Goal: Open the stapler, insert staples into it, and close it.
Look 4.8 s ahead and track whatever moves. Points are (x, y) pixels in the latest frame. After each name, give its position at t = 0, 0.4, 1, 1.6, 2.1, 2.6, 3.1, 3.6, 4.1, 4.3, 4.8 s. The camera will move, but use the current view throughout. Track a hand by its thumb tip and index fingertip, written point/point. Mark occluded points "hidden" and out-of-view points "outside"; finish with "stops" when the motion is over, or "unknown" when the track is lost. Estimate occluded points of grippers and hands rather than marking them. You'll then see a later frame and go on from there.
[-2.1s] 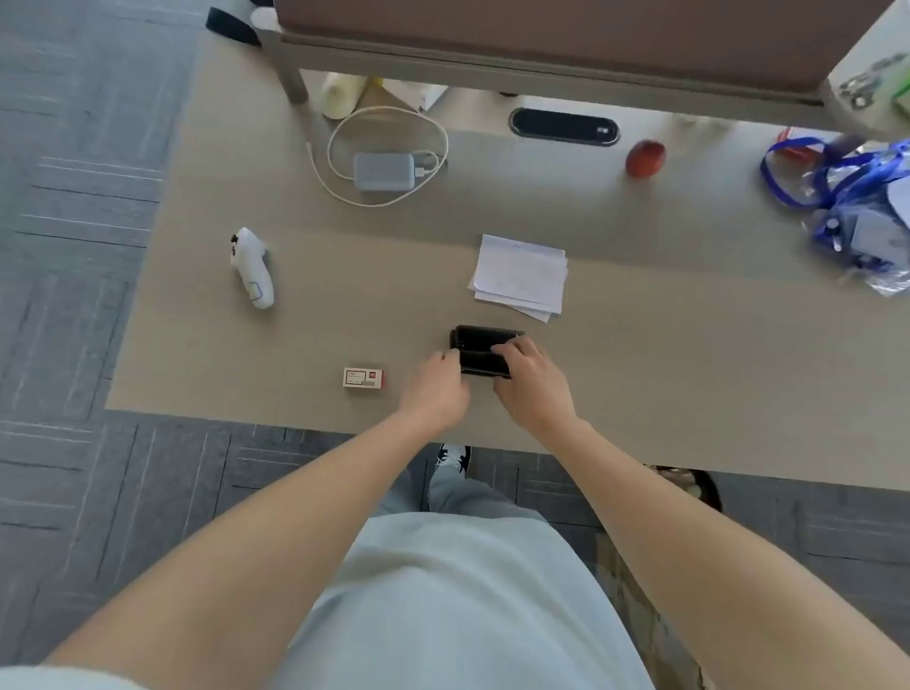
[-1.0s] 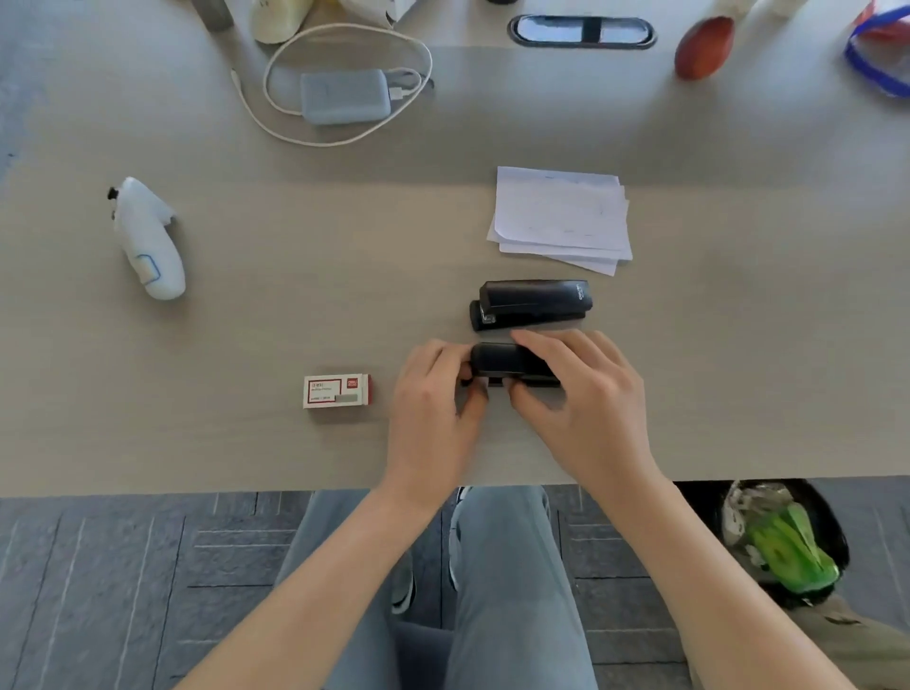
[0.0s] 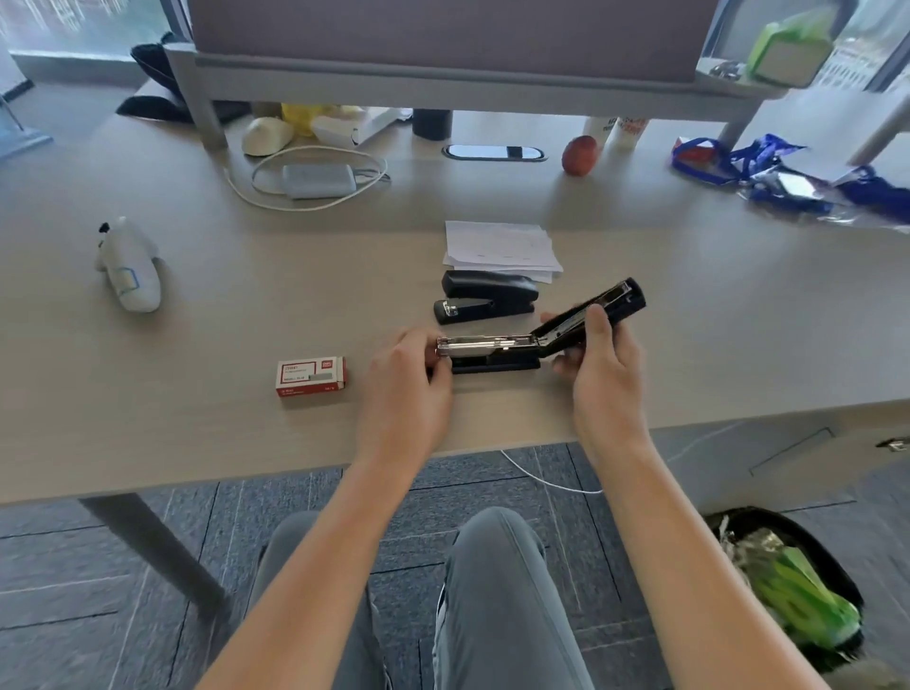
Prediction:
red and white staple box: (311, 376) (311, 376) (311, 376) (321, 378) (341, 378) stops
left hand: (442, 358)/(449, 355) (441, 363)/(439, 326) (268, 359)/(253, 346) (301, 371)/(294, 340) (329, 388)/(331, 356) stops
right hand: (592, 309)/(566, 313) (570, 329)/(553, 373) (335, 388)/(352, 338) (351, 387)/(355, 363) (366, 391)/(356, 343) (358, 370)/(363, 367) (340, 374)/(366, 374) (350, 367)/(373, 383) (341, 370)/(360, 371) (348, 352)/(362, 352) (361, 353)/(344, 340)

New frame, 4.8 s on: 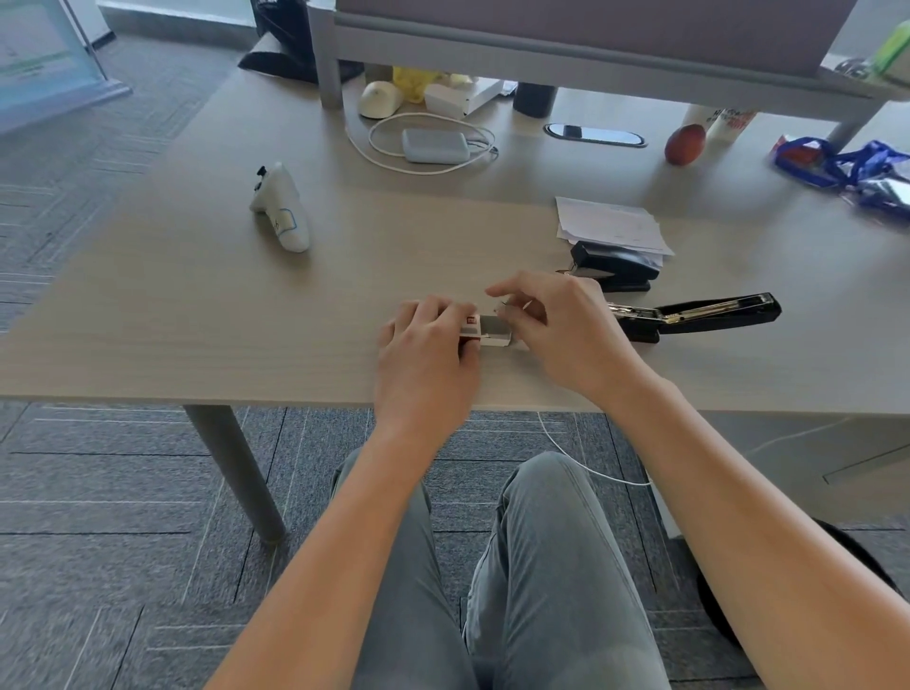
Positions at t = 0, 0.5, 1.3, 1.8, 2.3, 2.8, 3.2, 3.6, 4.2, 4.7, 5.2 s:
black stapler: (663, 319) (663, 319) (663, 319) (663, 319) (652, 322) (656, 317) (651, 317) (647, 316) stops
strip of metal staples: (500, 309) (499, 310) (504, 301) (530, 296) (674, 302) (666, 301) (663, 309) (657, 309) (649, 309) (655, 308) (629, 310)
left hand: (470, 335)/(470, 311) (471, 334)/(469, 308) (470, 334)/(469, 305) (480, 341)/(471, 290) (611, 351)/(591, 288) (615, 345)/(581, 287) stops
right hand: (508, 307)/(490, 293) (497, 320)/(492, 297) (502, 309)/(498, 288) (531, 299)/(536, 295) (661, 315)/(679, 299) (672, 311)/(660, 299) (674, 316)/(654, 308) (671, 314)/(654, 306) (671, 311)/(652, 308) (674, 311)/(656, 304) (655, 313)/(635, 309)

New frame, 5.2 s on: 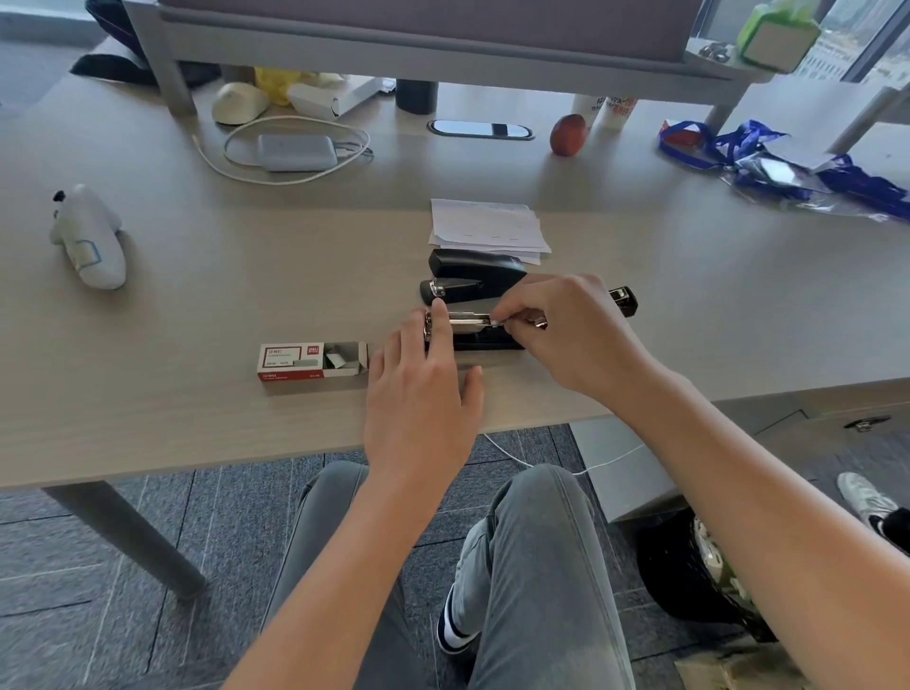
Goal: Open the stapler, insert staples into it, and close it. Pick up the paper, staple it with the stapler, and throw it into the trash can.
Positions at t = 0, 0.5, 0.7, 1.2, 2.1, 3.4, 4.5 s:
black stapler: (486, 331) (483, 332) (477, 332) (468, 335) (528, 323) (536, 322) (594, 237)
white paper sheet: (488, 225) (488, 225) (488, 225) (488, 225) (488, 225) (488, 225) (506, 224)
left hand: (474, 366)/(430, 300) (457, 365)/(419, 318) (453, 368)/(420, 321) (434, 371)/(422, 317) (466, 372)/(448, 306) (511, 320)/(496, 262) (462, 210)/(468, 215)
right hand: (513, 321)/(492, 319) (521, 329)/(501, 319) (511, 331)/(486, 319) (494, 330)/(437, 310) (556, 310)/(555, 305) (539, 351)/(556, 346) (594, 227)/(582, 271)

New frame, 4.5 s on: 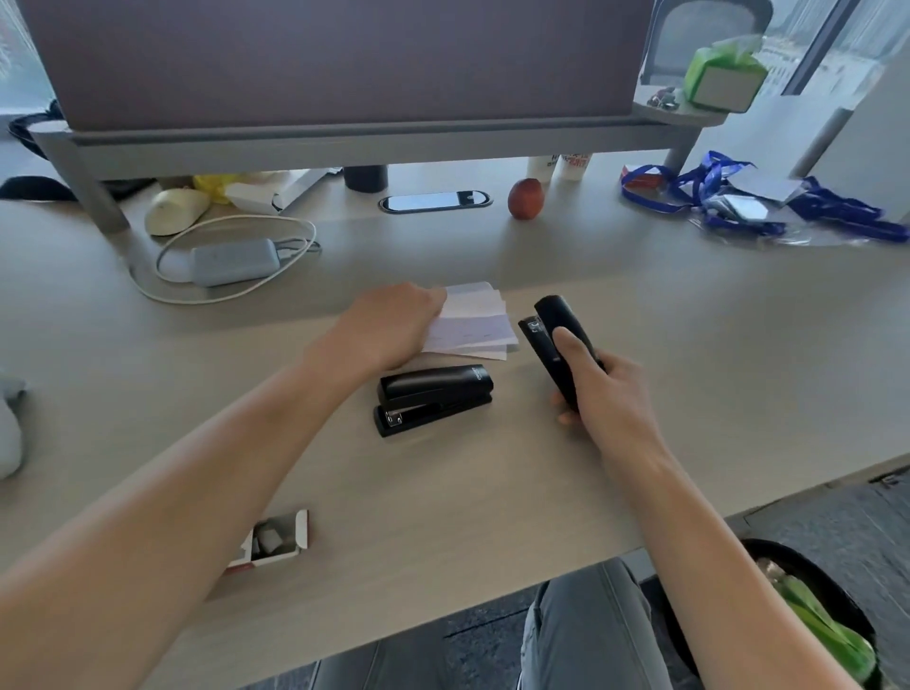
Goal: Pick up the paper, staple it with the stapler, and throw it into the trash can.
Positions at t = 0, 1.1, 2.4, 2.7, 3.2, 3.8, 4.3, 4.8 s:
black stapler: (560, 349) (614, 464) (598, 469) (588, 470) (529, 434) (512, 415) stops
white paper sheet: (466, 319) (591, 345) (578, 382) (565, 386) (488, 333) (559, 373) (660, 429) (757, 462)
left hand: (415, 313)/(423, 315) (528, 335)/(544, 317) (531, 402)/(527, 413) (518, 399)/(512, 418) (436, 351)/(456, 339) (478, 382)/(504, 354) (608, 404)/(612, 420) (693, 401)/(711, 456)
right hand: (559, 328)/(554, 374) (635, 420)/(576, 456) (609, 421)/(577, 482) (592, 422)/(562, 478) (513, 438)/(521, 440) (610, 406)/(634, 355) (753, 417)/(754, 423) (892, 475)/(875, 485)

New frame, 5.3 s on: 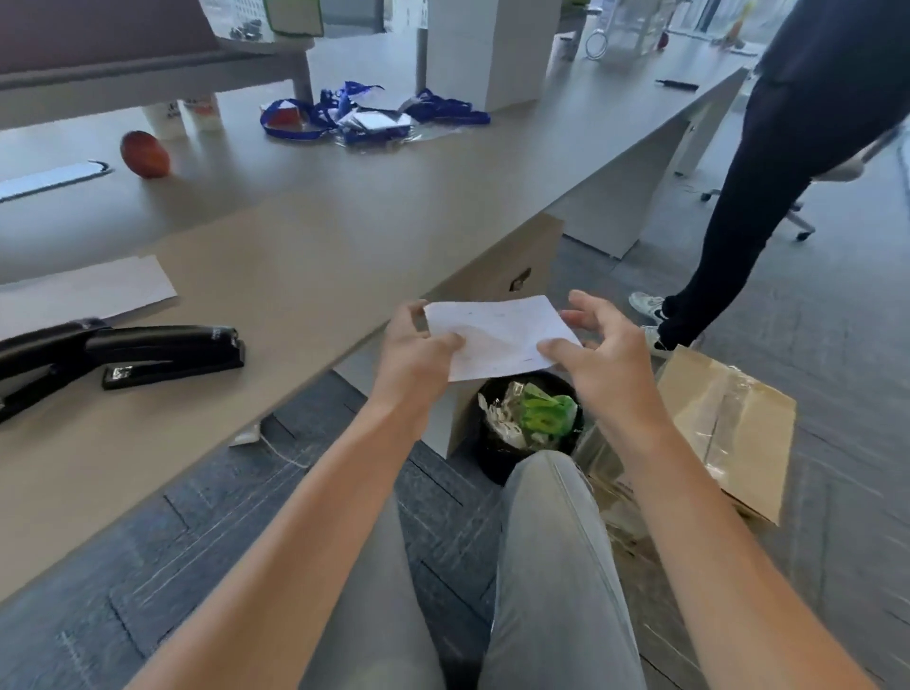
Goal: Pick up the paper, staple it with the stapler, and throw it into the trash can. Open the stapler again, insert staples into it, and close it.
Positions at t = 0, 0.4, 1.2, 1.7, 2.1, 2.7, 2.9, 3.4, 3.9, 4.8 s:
black stapler: (168, 354) (168, 354) (168, 354) (168, 354) (168, 354) (168, 354) (141, 353) outside stops
black stapler: (43, 363) (43, 363) (43, 363) (43, 363) (43, 363) (43, 363) (43, 363) (36, 356) (17, 344) (108, 392)
white paper sheet: (498, 336) (563, 386) (538, 407) (515, 402) stops
left hand: (457, 340)/(436, 306) (541, 372)/(549, 356) (518, 439)/(488, 438) (515, 438)/(486, 440) (470, 429)/(443, 419) (167, 395)/(136, 378) (66, 394)/(36, 382) outside outside (77, 445)/outside
right hand: (543, 341)/(571, 292) (624, 391)/(616, 396) (554, 420)/(557, 420) (538, 410)/(535, 414) (489, 379)/(489, 383) (221, 355)/(205, 318) (185, 353)/(157, 320) (76, 320)/(47, 303) (30, 346)/outside (116, 399)/(69, 380)

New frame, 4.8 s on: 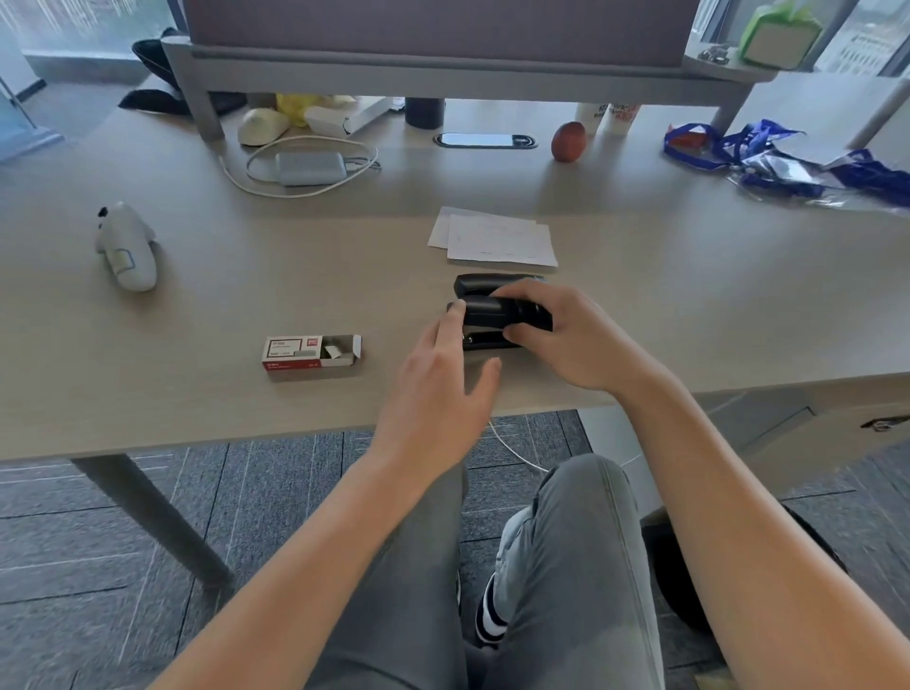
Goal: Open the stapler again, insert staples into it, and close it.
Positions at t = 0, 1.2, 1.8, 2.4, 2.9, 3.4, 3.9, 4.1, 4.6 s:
black stapler: (500, 320) (478, 329) (533, 332) (505, 334) (535, 328) stops
red and white staple box: (309, 351) (309, 351) (309, 351) (309, 351) (328, 350) (338, 352) (338, 351) (341, 350) (304, 352)
strip of metal staples: hidden hidden hidden hidden (330, 349) (330, 349) (326, 345) (323, 340) (425, 314)
left hand: (495, 354)/(458, 294) (470, 374)/(437, 308) (471, 376)/(447, 321) (455, 375)/(425, 319) (309, 377)/(294, 334) (312, 384)/(302, 335) (312, 384)/(300, 333) (311, 383)/(298, 333) (379, 372)/(360, 311)
right hand: (510, 330)/(492, 300) (488, 332)/(487, 302) (596, 301)/(576, 304) (516, 330)/(507, 354) (350, 349)/(354, 326) (341, 361)/(339, 340) (323, 338)/(338, 343) (321, 335)/(340, 337) (422, 324)/(425, 306)

